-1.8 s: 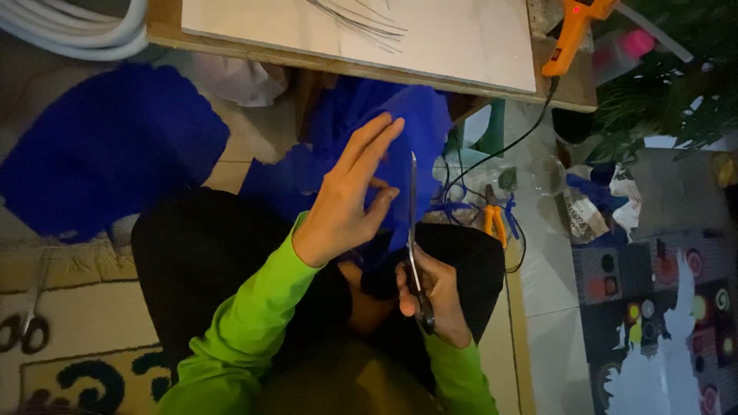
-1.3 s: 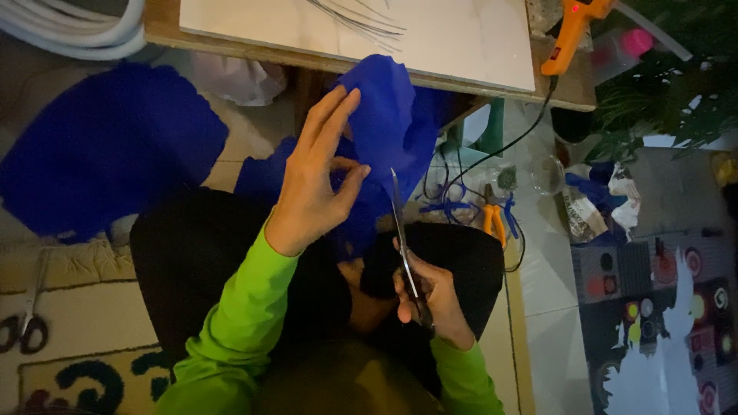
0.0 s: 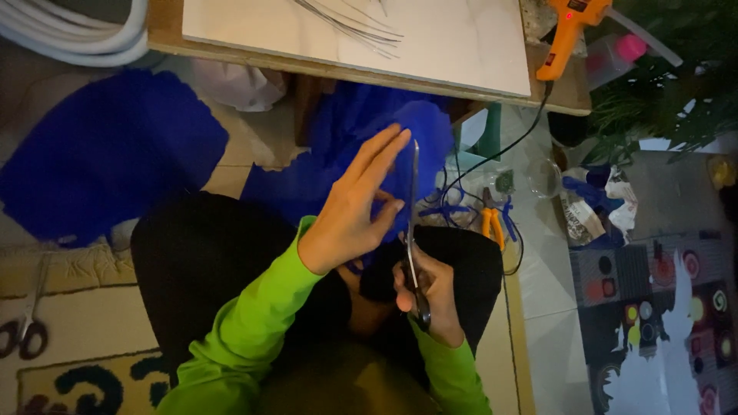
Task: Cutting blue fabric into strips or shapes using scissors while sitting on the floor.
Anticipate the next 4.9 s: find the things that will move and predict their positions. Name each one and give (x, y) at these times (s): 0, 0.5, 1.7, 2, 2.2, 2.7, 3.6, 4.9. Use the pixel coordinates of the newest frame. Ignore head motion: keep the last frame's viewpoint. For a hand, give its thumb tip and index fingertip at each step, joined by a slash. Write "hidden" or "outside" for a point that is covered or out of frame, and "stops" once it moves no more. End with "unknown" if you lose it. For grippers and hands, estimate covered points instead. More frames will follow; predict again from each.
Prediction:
left hand: (397, 199)/(411, 131) (403, 200)/(415, 133) (385, 181)/(389, 128) (393, 201)/(403, 133) (396, 203)/(408, 135) (405, 210)/(417, 136) (399, 206)/(415, 140) (411, 206)/(420, 138)

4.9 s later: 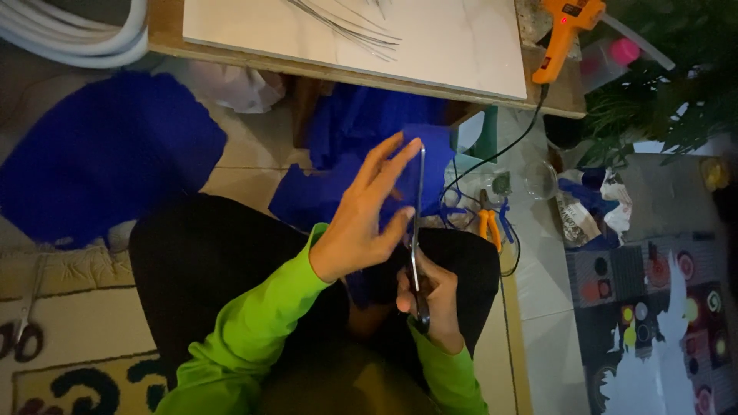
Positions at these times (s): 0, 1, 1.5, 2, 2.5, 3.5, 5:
blue fabric piece: (411, 179) (419, 181) (437, 177) (415, 174) (397, 164) (411, 175) (411, 178)
left hand: (409, 208)/(419, 140) (412, 207)/(423, 142) (419, 219)/(435, 156) (410, 207)/(409, 133) (387, 204)/(390, 123) (390, 222)/(408, 142) (395, 215)/(404, 137)
right hand: (389, 312)/(404, 245) (393, 306)/(408, 245) (399, 300)/(409, 239) (393, 310)/(404, 243) (384, 314)/(398, 246) (395, 311)/(396, 248) (392, 311)/(401, 244)

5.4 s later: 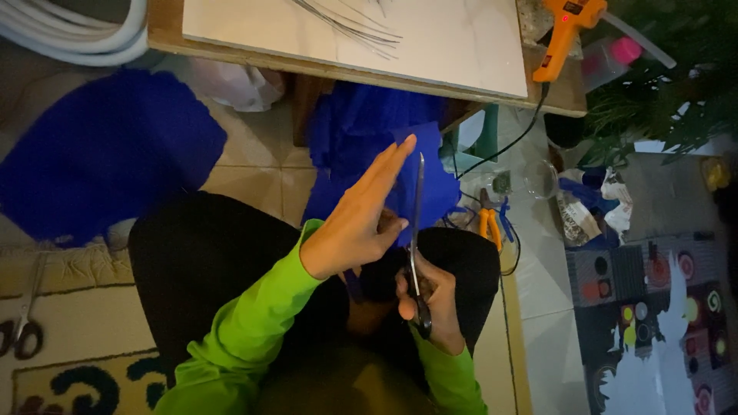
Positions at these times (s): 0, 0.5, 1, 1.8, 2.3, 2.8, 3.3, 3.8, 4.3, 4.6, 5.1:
blue fabric piece: (420, 182) (403, 174) (416, 181) (396, 175) (402, 179) (405, 176) (420, 176) (409, 172) (417, 174) (414, 168) (424, 173)
left hand: (404, 221)/(411, 138) (392, 203)/(396, 135) (396, 215)/(413, 147) (386, 201)/(395, 137) (385, 207)/(401, 143) (391, 207)/(407, 140) (397, 220)/(412, 143) (396, 216)/(408, 140) (395, 211)/(413, 144) (396, 210)/(408, 139) (404, 224)/(421, 147)
right hand: (393, 320)/(397, 250) (391, 286)/(400, 245) (399, 308)/(402, 240) (380, 312)/(394, 242) (398, 312)/(394, 240) (386, 304)/(396, 239) (397, 305)/(394, 245) (380, 299)/(399, 240) (397, 307)/(399, 238) (391, 307)/(397, 239) (398, 303)/(401, 243)

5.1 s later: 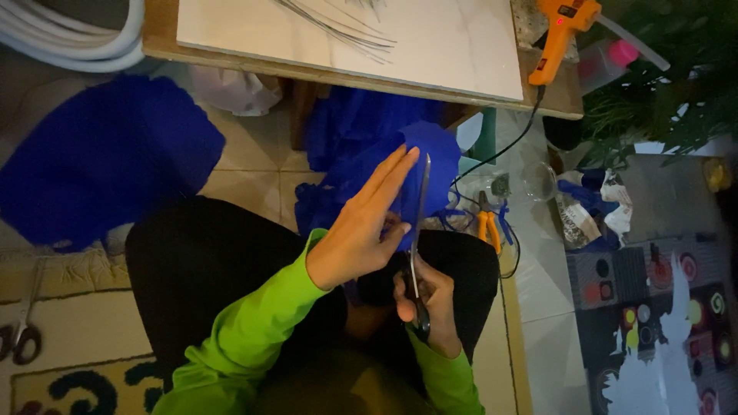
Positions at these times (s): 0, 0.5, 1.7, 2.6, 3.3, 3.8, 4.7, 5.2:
left hand: (401, 229)/(416, 153) (395, 207)/(400, 141) (406, 228)/(423, 158) (396, 212)/(405, 149) (400, 220)/(412, 150) (405, 229)/(418, 158) (402, 219)/(416, 155) (410, 232)/(425, 163)
right hand: (395, 308)/(399, 248) (383, 299)/(397, 250) (403, 308)/(399, 244) (393, 315)/(396, 245) (393, 309)/(399, 241) (399, 304)/(404, 243) (396, 310)/(398, 246) (397, 297)/(403, 237)

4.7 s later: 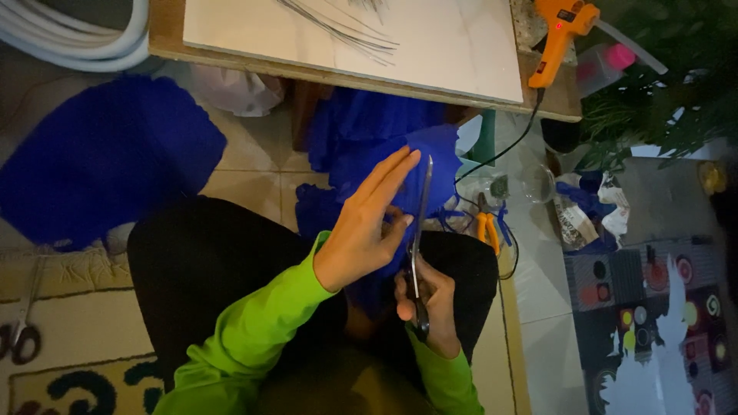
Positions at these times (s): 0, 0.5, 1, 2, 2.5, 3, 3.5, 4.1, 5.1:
blue fabric piece: (421, 179) (433, 182) (433, 181) (434, 180) (448, 176) (424, 180) (433, 180) (438, 177) (419, 182)
left hand: (403, 220)/(419, 156) (411, 233)/(427, 164) (415, 232)/(429, 165) (408, 221)/(423, 160) (416, 231)/(433, 171) (402, 206)/(412, 152) (405, 217)/(419, 157) (409, 223)/(425, 160) (403, 216)/(417, 158)
right hand: (397, 309)/(399, 247) (398, 297)/(403, 238) (403, 305)/(409, 240) (394, 304)/(404, 243) (403, 296)/(402, 242) (385, 290)/(400, 241) (395, 306)/(400, 240) (398, 301)/(406, 235) (396, 310)/(399, 244)

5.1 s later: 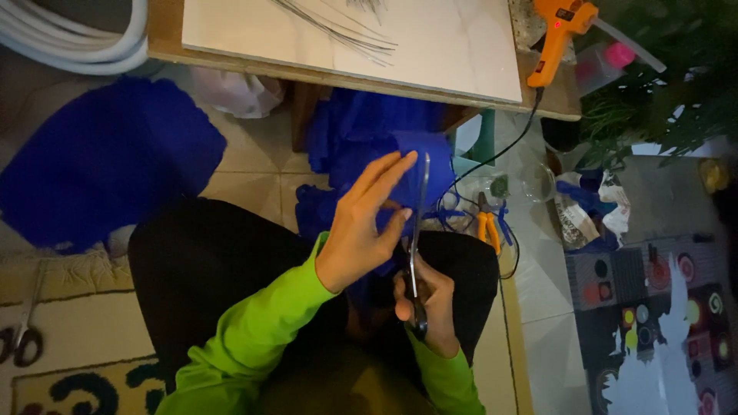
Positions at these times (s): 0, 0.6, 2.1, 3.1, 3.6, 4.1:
black-handled scissors: (413, 248) (418, 245) (413, 247) (427, 243) (428, 239) (439, 234)
blue fabric piece: (417, 182) (429, 155) (426, 153) (456, 159) (459, 159) (463, 166)
left hand: (402, 216)/(415, 158) (410, 225)/(423, 162) (404, 214)/(412, 150) (418, 229)/(437, 169) (421, 229)/(438, 171) (430, 239)/(448, 184)
right hand: (396, 310)/(399, 244) (396, 307)/(406, 241) (395, 304)/(402, 241) (404, 309)/(398, 267) (403, 308)/(408, 245) (411, 299)/(416, 236)

